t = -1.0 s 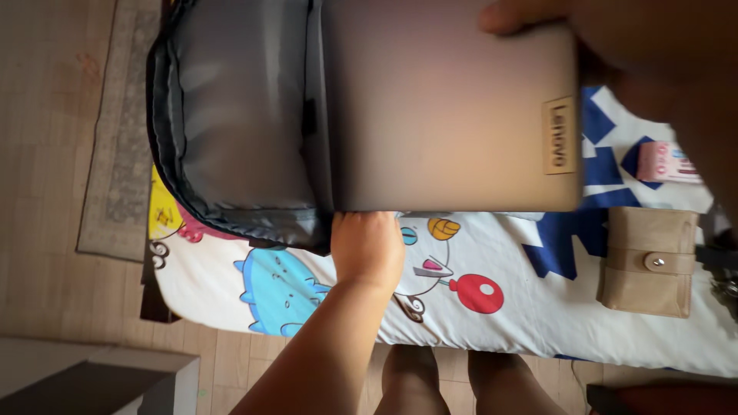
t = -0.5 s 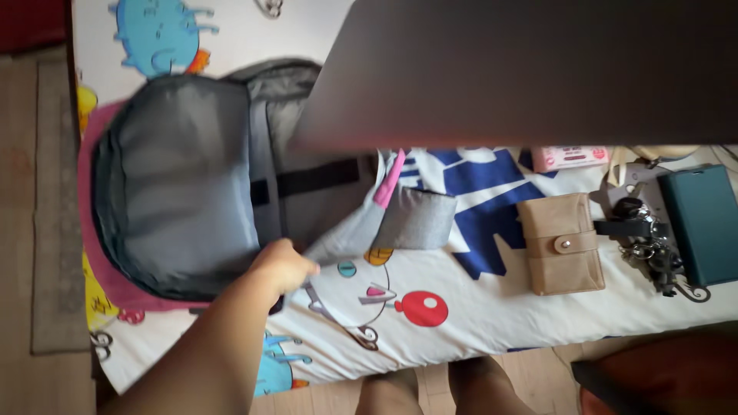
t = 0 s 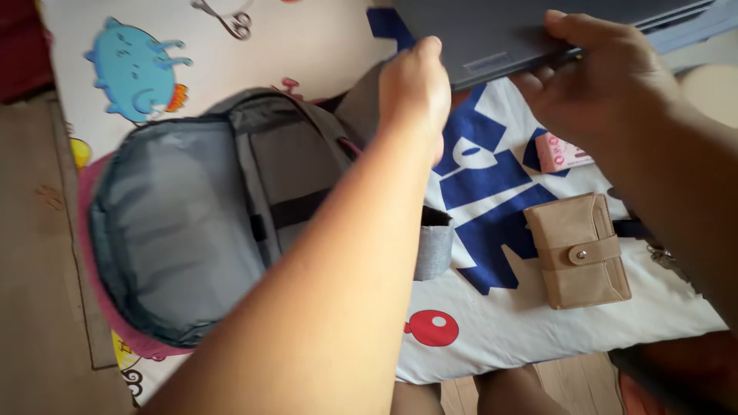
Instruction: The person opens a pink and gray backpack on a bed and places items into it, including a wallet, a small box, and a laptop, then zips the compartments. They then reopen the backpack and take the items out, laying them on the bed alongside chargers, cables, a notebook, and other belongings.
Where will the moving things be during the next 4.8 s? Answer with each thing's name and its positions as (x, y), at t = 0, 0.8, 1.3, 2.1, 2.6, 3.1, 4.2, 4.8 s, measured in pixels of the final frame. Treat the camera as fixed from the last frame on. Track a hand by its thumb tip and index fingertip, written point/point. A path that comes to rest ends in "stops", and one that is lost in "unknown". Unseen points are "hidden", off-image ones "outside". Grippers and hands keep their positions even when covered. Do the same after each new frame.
gray Lenovo laptop: (530, 25) (506, 76) (478, 74) stops
pink and gray backpack: (236, 213) (236, 213) (236, 213) (213, 232) (270, 201) (243, 215) (190, 241) (189, 237)
left hand: (430, 37)/(450, 55) (429, 99)/(429, 104) (324, 172)/(321, 159) (267, 269)/(248, 241) (270, 294)/(267, 309) (261, 296)/(278, 299) (297, 253)/(281, 248) (315, 263)/(316, 258)
right hand: (554, 11)/(547, 7) (525, 102)/(517, 111) (481, 137)/(474, 140) (318, 297)/(326, 285) (303, 308)/(308, 296) (284, 333)/(296, 319) (336, 219)/(341, 200) (334, 179)/(334, 161)

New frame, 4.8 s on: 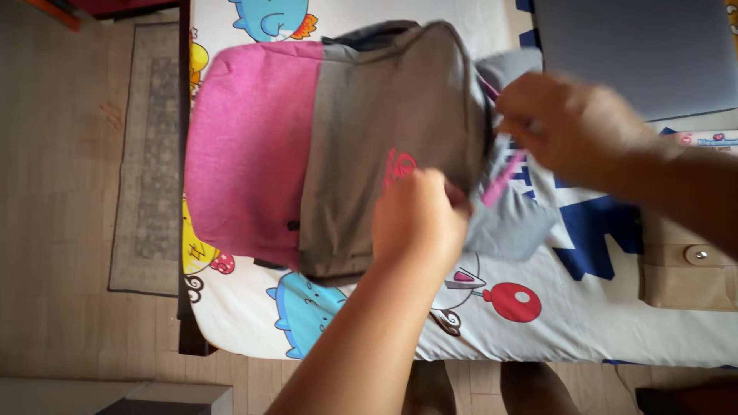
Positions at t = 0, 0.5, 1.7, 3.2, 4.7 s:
pink and gray backpack: (344, 156) (376, 178) (368, 190) (398, 219) outside
left hand: (462, 210)/(458, 207) (501, 223)/(473, 232) (248, 151)/(204, 143) (321, 264)/(260, 245) unknown
right hand: (507, 129)/(506, 113) (496, 72)/(502, 73) (476, 240)/(546, 218) (566, 282)/(565, 250) unknown

